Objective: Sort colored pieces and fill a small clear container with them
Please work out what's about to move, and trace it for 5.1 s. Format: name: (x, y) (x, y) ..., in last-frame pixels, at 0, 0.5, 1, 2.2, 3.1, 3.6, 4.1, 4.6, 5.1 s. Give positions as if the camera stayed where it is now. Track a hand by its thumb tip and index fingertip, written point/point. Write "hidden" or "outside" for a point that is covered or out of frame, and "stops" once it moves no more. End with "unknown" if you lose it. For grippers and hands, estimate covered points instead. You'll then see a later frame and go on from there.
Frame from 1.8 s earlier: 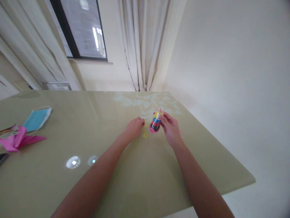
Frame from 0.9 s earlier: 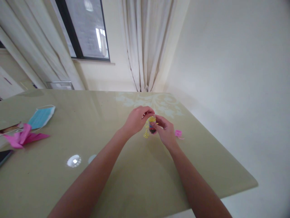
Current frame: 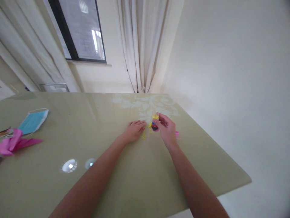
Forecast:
small clear container of colored bands: (155, 123) (155, 123) (149, 126) (150, 125) (151, 125) (151, 125) (150, 125) (151, 124) (160, 121)
bunch of yellow rubber bands: (144, 135) (145, 134) (144, 112) (149, 119) (150, 119) (150, 119) (150, 119) (150, 121) (152, 125)
left hand: (144, 127)/(147, 123) (144, 136)/(147, 137) (146, 111)/(146, 111) (144, 119)/(149, 120) (152, 118)/(152, 120) (150, 116)/(153, 119) (148, 114)/(151, 116) (144, 119)/(150, 122) (142, 128)/(143, 119)
right hand: (154, 119)/(156, 113) (154, 119)/(156, 113) (147, 124)/(148, 118) (148, 123)/(150, 117) (149, 122)/(152, 115) (150, 122)/(152, 115) (149, 123)/(151, 116) (148, 124)/(150, 116) (160, 117)/(162, 111)

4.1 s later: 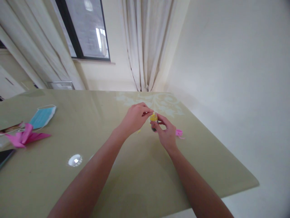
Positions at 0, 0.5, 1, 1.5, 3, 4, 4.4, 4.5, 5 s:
small clear container of colored bands: (154, 123) (154, 122) (163, 119) (165, 119) (156, 121) stops
bunch of yellow rubber bands: (153, 117) (153, 120) (155, 124) (155, 124) (154, 118) stops
left hand: (152, 112)/(155, 114) (148, 117)/(153, 121) (145, 126)/(146, 118) (146, 126)/(149, 125) (153, 113)/(154, 117) (152, 113)/(153, 116) (152, 114)/(153, 116) (152, 114)/(153, 118) (150, 116)/(154, 121)
right hand: (152, 121)/(155, 114) (152, 122)/(154, 114) (163, 115)/(166, 110) (166, 113)/(167, 109) (153, 121)/(156, 115) stops

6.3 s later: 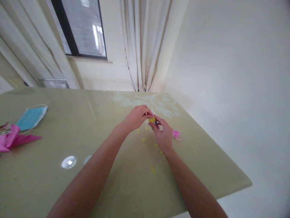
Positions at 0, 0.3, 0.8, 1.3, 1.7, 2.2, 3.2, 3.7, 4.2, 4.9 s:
small clear container of colored bands: (153, 122) (155, 122) (154, 120) (157, 120) (160, 120) stops
bunch of yellow rubber bands: (151, 120) (153, 120) (153, 117) (157, 115) (162, 114) (163, 114) stops
left hand: (150, 115)/(152, 118) (146, 120)/(154, 122) (141, 113)/(150, 115) (135, 110)/(143, 108) (138, 111)/(138, 106) (139, 107)/(141, 108) (149, 125)/(152, 124) (158, 142)/(159, 138) (162, 151)/(163, 147) (163, 151)/(159, 147)
right hand: (150, 122)/(153, 116) (151, 122)/(152, 115) (152, 120)/(155, 113) (156, 118)/(158, 112) (162, 115)/(163, 111) stops

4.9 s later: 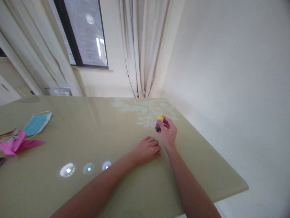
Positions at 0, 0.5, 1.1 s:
left hand: (160, 155)/(157, 151) (146, 136)/(146, 137) (144, 140)/(147, 142)

